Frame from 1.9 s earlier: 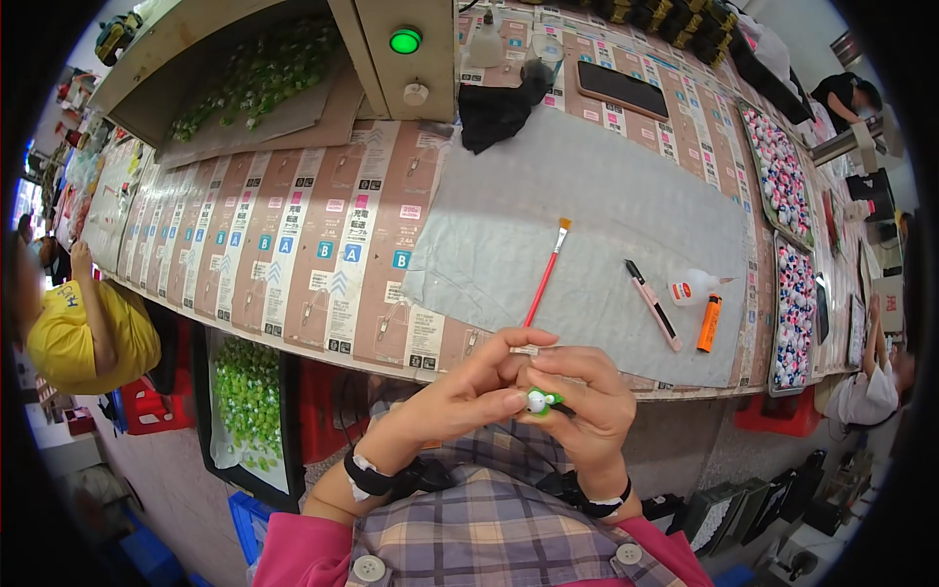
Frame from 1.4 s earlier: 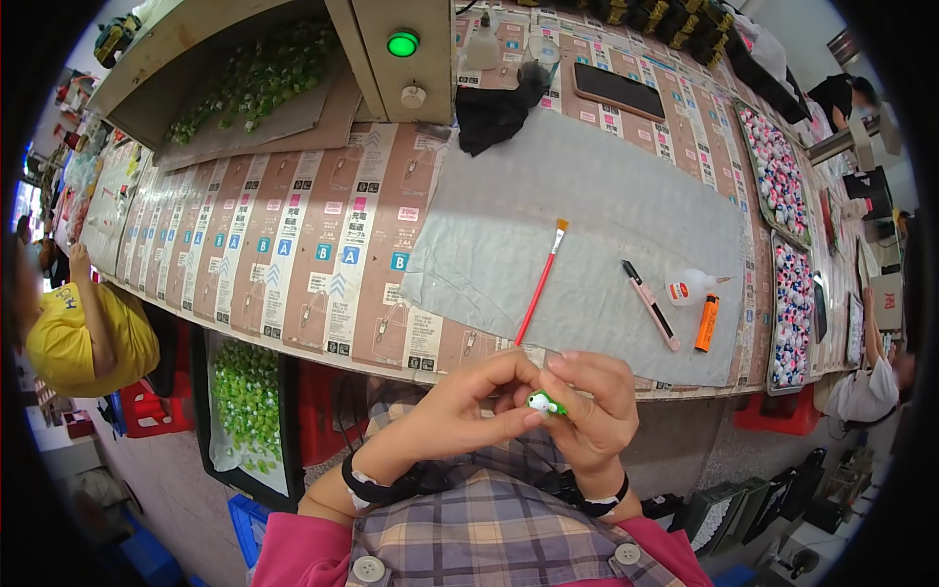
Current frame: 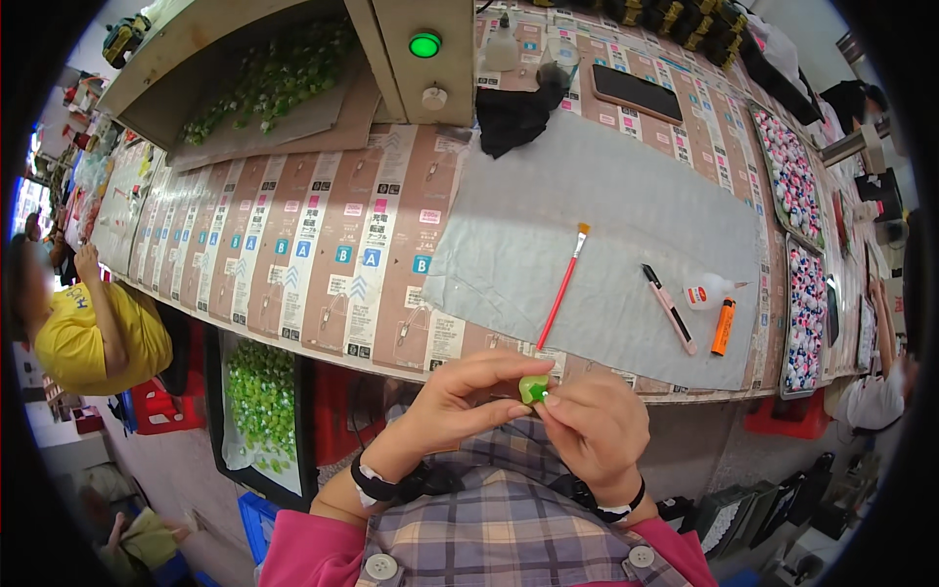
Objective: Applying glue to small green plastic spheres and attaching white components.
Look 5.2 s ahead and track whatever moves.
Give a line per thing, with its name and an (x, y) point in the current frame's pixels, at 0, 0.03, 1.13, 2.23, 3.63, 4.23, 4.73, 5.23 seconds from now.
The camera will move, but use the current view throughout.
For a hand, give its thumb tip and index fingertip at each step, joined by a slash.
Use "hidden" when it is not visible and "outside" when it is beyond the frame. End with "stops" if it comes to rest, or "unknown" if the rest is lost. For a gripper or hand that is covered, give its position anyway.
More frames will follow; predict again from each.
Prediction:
small green and white plastic toy: (534, 389) (535, 389) (539, 394) (515, 376) (515, 377) (514, 377) (512, 377) (504, 372)
white glue bottle: (707, 292) (707, 292) (707, 292) (705, 291) (651, 417) (639, 423) (635, 422) (721, 279)
left hand: (524, 409)/(546, 362) (525, 410)/(548, 361) (523, 409)/(551, 370) (508, 387)/(525, 348) (506, 394)/(514, 354) (504, 397)/(513, 355) (502, 396)/(512, 356) (487, 378)/(510, 345)
right hand: (539, 408)/(552, 404) (540, 407)/(554, 405) (542, 411)/(558, 405) (693, 299)/(723, 284) (625, 457)/(658, 397) (602, 458)/(644, 401) (608, 454)/(647, 401) (710, 287)/(723, 273)

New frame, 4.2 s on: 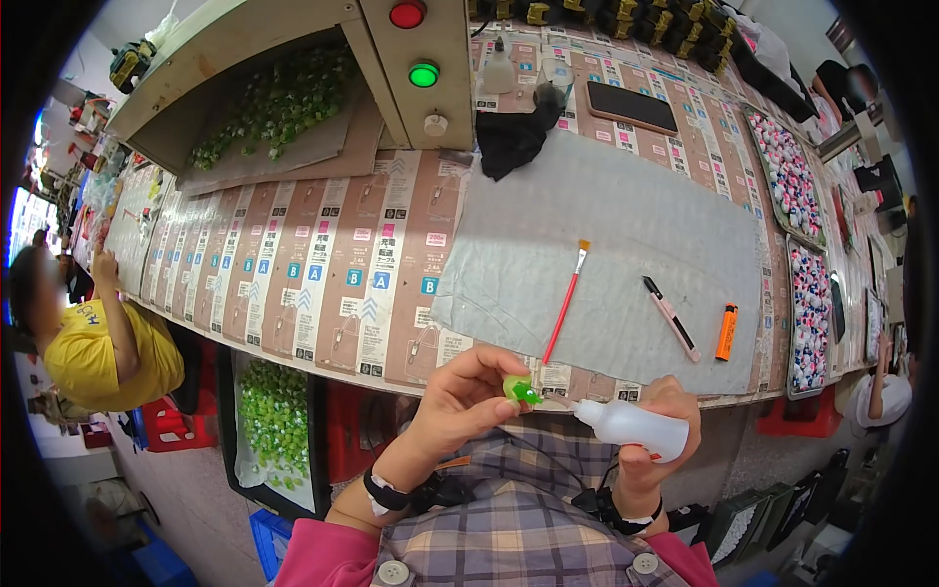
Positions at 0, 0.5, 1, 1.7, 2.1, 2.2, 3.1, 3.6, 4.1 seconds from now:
small green and white plastic toy: (519, 389) (518, 389) (510, 385) (561, 394) (568, 404) stops
white glue bottle: (638, 427) (634, 427) (721, 286) stops
left hand: (510, 408)/(518, 368) (508, 407)/(517, 369) (494, 390)/(516, 359) (536, 397)/(574, 370) (550, 405)/(580, 375) (549, 406)/(575, 375) (560, 410)/(569, 386) stops
right hand: (606, 463)/(645, 407) (612, 459)/(648, 407) (710, 294)/(723, 279) (564, 409)/(593, 384) (565, 406)/(589, 389) (563, 406)/(586, 388) (568, 413)/(591, 397) stops

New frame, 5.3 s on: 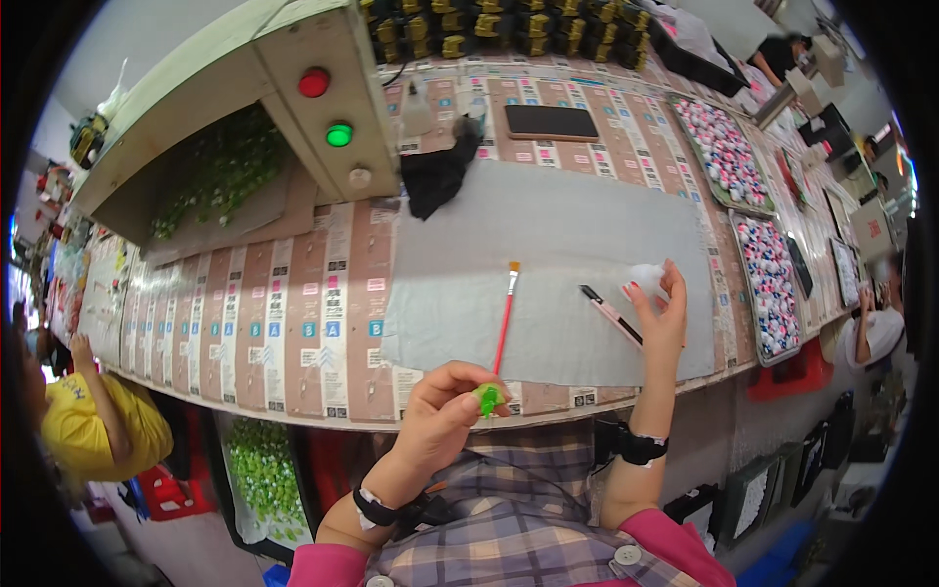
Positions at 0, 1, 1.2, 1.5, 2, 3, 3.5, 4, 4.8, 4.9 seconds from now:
small green and white plastic toy: (489, 398) (474, 407) (474, 407) (476, 406) (473, 407) (472, 397) (507, 406) (507, 420) (514, 419) (514, 419)
white glue bottle: (646, 282) (596, 426) (592, 427) (586, 426) (602, 424) (647, 280) stops
left hand: (474, 399)/(489, 379) (459, 396)/(480, 393) (456, 398)/(479, 392) (459, 399)/(479, 392) (455, 398)/(475, 392) (454, 399)/(467, 383) (494, 418)/(491, 398) (495, 428)/(491, 411) (507, 425)/(501, 408) (507, 425)/(501, 408)
right hand: (638, 290)/(664, 272) (607, 461)/(621, 402) (598, 461)/(617, 403) (584, 461)/(608, 403) (609, 453)/(625, 395) (617, 342)/(643, 320) (515, 411)/(520, 388) (521, 423)/(520, 398) stops

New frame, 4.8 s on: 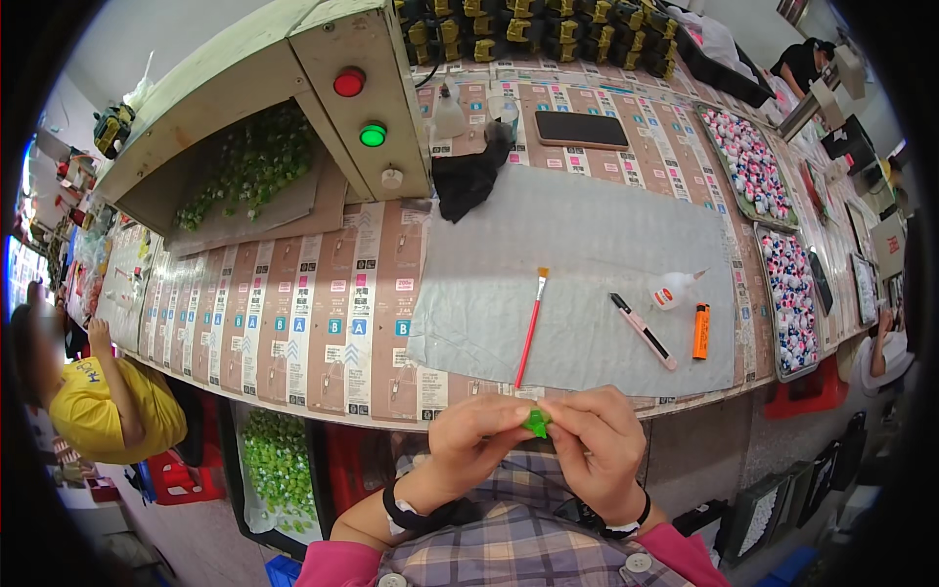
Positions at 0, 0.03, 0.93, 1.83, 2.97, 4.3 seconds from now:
small green and white plastic toy: (537, 423) (538, 423) (540, 435) (532, 430) (527, 406) (529, 407)
right hand: (552, 425)/(550, 401) (551, 425)/(549, 402) (542, 438)/(548, 418) (542, 436)/(548, 420) (537, 414)/(538, 399) (538, 416)/(542, 403)

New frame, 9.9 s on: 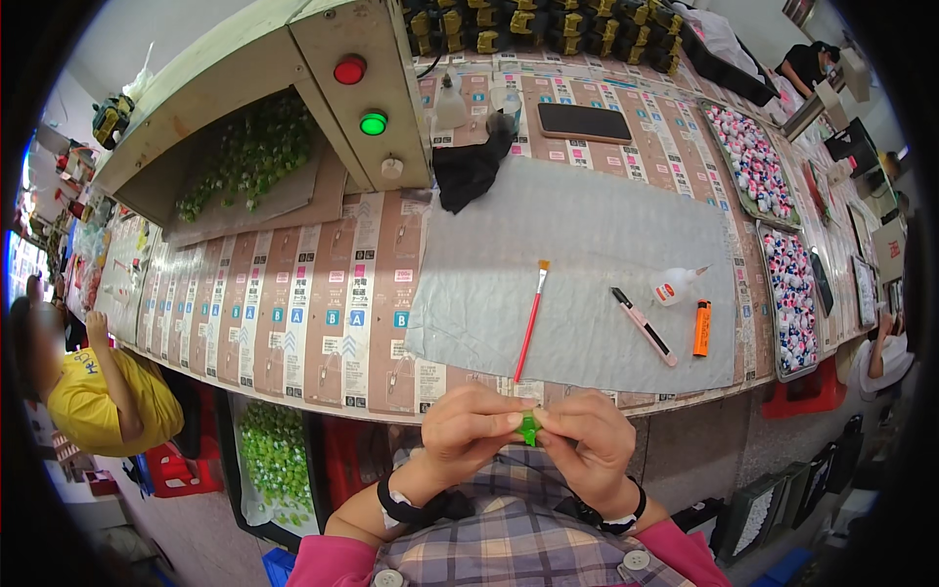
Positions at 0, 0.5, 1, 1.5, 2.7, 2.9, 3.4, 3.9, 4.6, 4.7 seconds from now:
small green and white plastic toy: (528, 427) (521, 430) (520, 397) hidden hidden hidden hidden hidden hidden hidden
small green and white plastic toy: hidden hidden hidden hidden hidden hidden (341, 302) (515, 363) (531, 402) (531, 405)
left hand: (530, 436)/(519, 419) (525, 436)/(513, 418) (507, 405)/(502, 380) (259, 441)/(259, 447) (380, 126)/(383, 122) (345, 132)/(346, 126) (346, 302)/(346, 278) (520, 382)/(503, 320) (533, 421)/(501, 334) (533, 424)/(498, 334)
right hand: (536, 431)/(539, 415) (532, 432)/(535, 416) (533, 404)/(535, 395) (535, 370)/(530, 360) (521, 372)/(523, 365) (512, 374)/(513, 368) (506, 375)/(505, 369) (545, 367)/(542, 354) (542, 401)/(543, 388) (544, 404)/(546, 391)

